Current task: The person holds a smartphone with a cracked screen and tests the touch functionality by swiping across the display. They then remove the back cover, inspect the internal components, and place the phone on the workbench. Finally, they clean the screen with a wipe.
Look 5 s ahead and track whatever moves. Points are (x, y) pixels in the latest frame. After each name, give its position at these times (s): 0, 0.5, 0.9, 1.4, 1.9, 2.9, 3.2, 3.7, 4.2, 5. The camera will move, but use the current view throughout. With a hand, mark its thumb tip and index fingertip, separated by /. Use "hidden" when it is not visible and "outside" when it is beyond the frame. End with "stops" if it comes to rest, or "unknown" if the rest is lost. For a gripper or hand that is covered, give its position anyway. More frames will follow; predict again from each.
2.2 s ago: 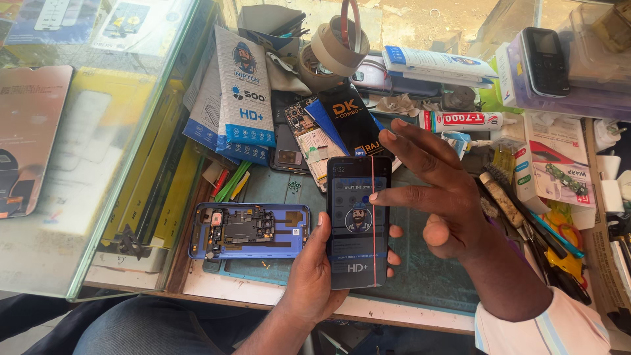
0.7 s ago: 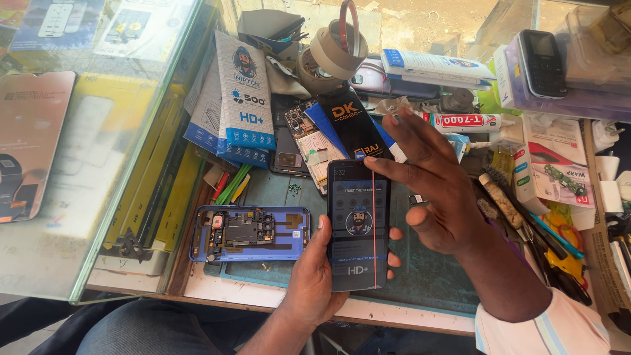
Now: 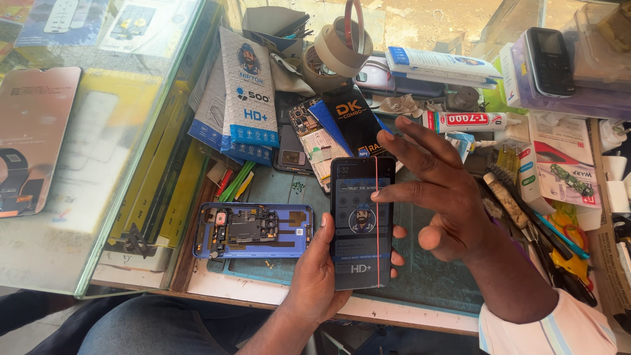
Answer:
right hand: (432, 240)/(377, 198) (416, 244)/(377, 207) (429, 245)/(360, 195) (449, 245)/(380, 170) (454, 240)/(379, 189) (448, 230)/(384, 193) (444, 234)/(376, 189) (431, 238)/(362, 192) (443, 235)/(371, 184) (443, 235)/(371, 184)

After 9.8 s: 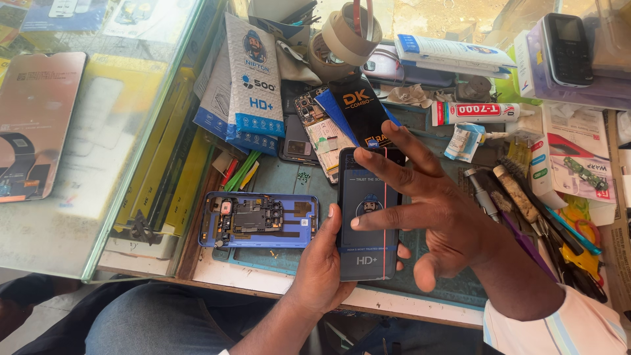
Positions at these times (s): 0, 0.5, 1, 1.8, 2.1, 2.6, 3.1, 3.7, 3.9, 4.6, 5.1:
right hand: (432, 290)/(359, 228) (452, 232)/(381, 185) (456, 217)/(390, 178) (455, 218)/(386, 177) (454, 219)/(386, 180) (455, 220)/(387, 179) (456, 221)/(387, 181) (458, 223)/(387, 178) (459, 222)/(388, 177) (456, 218)/(387, 181) (458, 213)/(388, 177)

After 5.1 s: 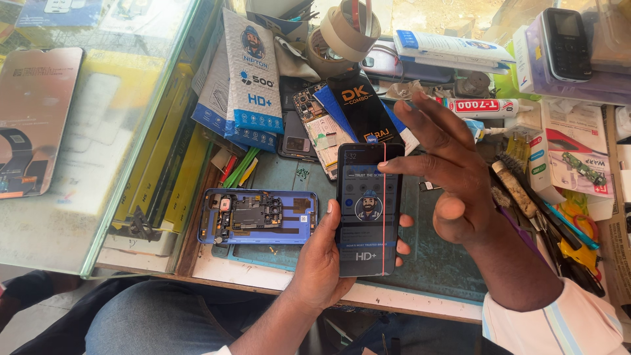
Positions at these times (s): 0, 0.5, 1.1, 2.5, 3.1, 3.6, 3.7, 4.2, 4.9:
right hand: (456, 208)/(385, 172) (457, 212)/(385, 171) (433, 212)/(378, 186) (408, 190)/(378, 160) (418, 203)/(379, 186) (414, 194)/(374, 147) (408, 199)/(371, 150) (434, 182)/(390, 156) (432, 191)/(393, 187)

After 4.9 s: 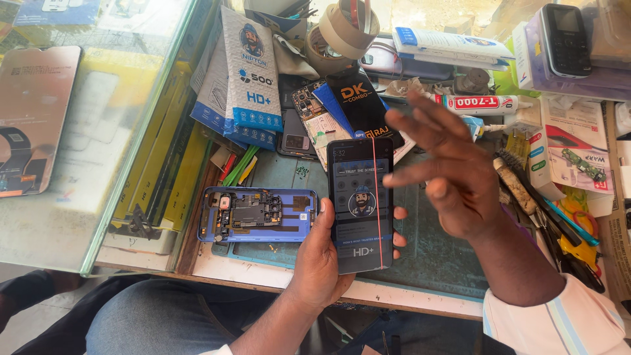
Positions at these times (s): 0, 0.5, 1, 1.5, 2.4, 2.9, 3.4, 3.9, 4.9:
right hand: (430, 187)/(392, 183) (417, 214)/(383, 194) (412, 214)/(371, 190) (431, 200)/(370, 171) (419, 244)/(366, 199) (413, 250)/(365, 204) (428, 265)/(372, 210) (419, 280)/(372, 218) (418, 264)/(385, 216)

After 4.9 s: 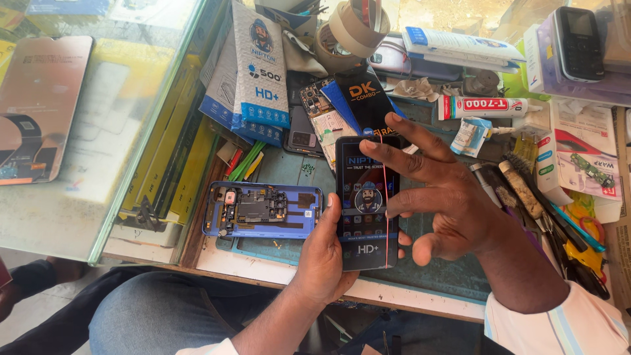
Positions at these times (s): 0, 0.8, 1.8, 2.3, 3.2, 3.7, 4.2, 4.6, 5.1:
black smartphone with printed screen film: (368, 202) (364, 202) (368, 204) (386, 214) (388, 215) (381, 211) (370, 203) (368, 202) (363, 200)
left hand: (328, 195)/(384, 194) (324, 194)/(382, 190) (328, 196)/(386, 191) (352, 206)/(402, 211) (351, 205)/(406, 215) (341, 200)/(398, 202) (330, 196)/(387, 199) (329, 197)/(379, 193) (326, 198)/(374, 191)
right hand: (422, 264)/(389, 216) (432, 240)/(405, 213) (435, 205)/(384, 154) (409, 159)/(402, 145) (432, 169)/(430, 172) (425, 166)/(412, 140) (391, 204)/(383, 158) (377, 238)/(372, 160) (362, 255)/(356, 174)

